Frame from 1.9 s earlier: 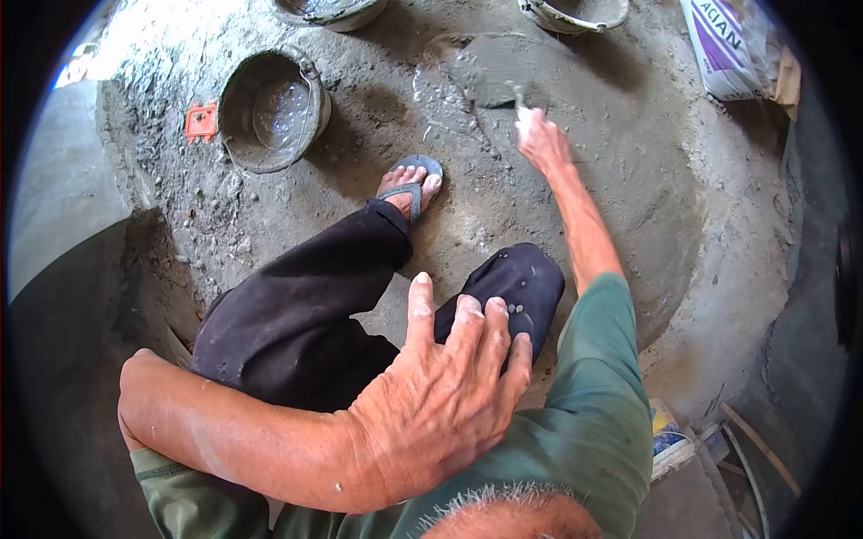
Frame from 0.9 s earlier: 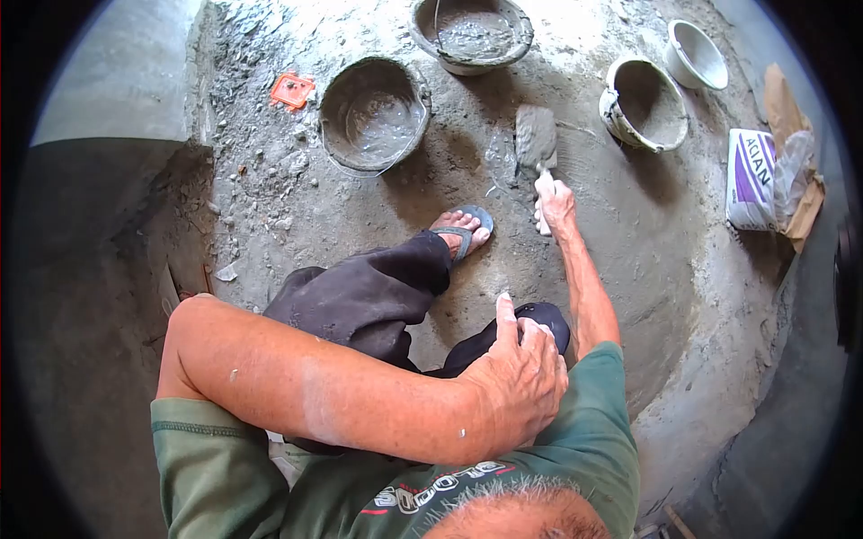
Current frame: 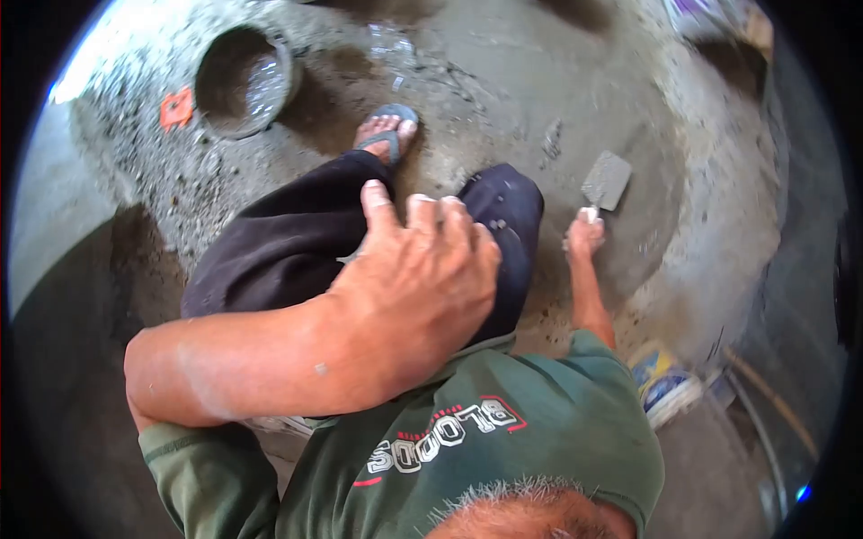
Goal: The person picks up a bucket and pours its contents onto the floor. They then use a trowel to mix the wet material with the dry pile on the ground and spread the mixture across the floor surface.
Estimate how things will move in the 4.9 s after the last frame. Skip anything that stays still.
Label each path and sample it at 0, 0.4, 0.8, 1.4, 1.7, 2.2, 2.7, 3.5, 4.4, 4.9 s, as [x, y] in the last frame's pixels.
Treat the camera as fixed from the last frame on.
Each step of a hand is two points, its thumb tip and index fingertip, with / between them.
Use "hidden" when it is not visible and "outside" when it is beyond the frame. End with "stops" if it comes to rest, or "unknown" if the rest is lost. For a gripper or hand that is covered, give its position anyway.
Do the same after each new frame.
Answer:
metal trowel with a pale handle: [604, 187] [540, 111] [525, 116] [509, 33] [449, 13] [528, 140] [400, 58] outside [427, 1] [499, 81]
left hand: [447, 276]/[467, 220] [424, 277]/[470, 224] [426, 282]/[477, 230] [392, 293]/[408, 233] [387, 308]/[399, 249] [383, 311]/[398, 253] [394, 314]/[398, 258] [416, 301]/[412, 257] [383, 319]/[386, 262] [372, 321]/[373, 262]
right hand: [579, 201]/[583, 211] [533, 160]/[540, 161] [518, 159]/[528, 160] [509, 79]/[522, 78] [469, 48]/[471, 42] [548, 170]/[557, 173] [418, 77]/[433, 80] [368, 47]/[380, 28] [442, 38]/[454, 33] [516, 104]/[527, 110]

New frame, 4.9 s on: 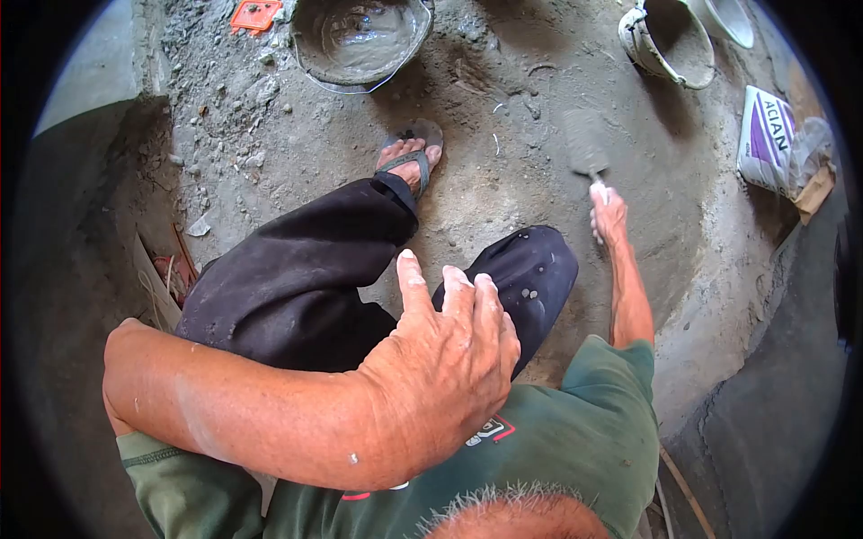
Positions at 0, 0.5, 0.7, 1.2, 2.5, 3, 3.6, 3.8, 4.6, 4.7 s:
metal trowel with a pale handle: [588, 152] [504, 67] [505, 40] outside [444, 97] [473, 59] [524, 72] [501, 128] outside outside
right hand: [593, 181]/[598, 189] [521, 102]/[528, 112] [525, 93]/[530, 102] [500, 57]/[514, 43] [496, 126]/[501, 120] [491, 91]/[501, 92] [533, 114]/[543, 117] [541, 153]/[555, 147] [540, 57]/[549, 51] [484, 42]/[483, 53]

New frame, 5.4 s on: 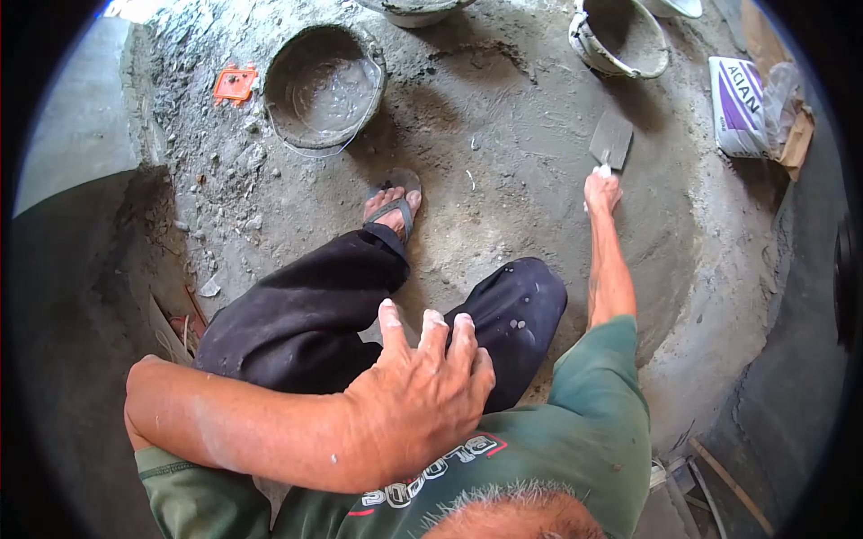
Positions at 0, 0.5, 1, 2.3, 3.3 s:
metal trowel with a pale handle: [611, 146] [498, 50] [470, 60] [415, 40] [429, 126]
left hand: [453, 397]/[473, 350] [446, 386]/[455, 339] [454, 394]/[464, 341] [463, 387]/[471, 341] [450, 397]/[462, 351]
right hand: [593, 167]/[596, 178] [522, 88]/[535, 86] [505, 101]/[516, 95] [434, 105]/[446, 84] [443, 156]/[450, 167]

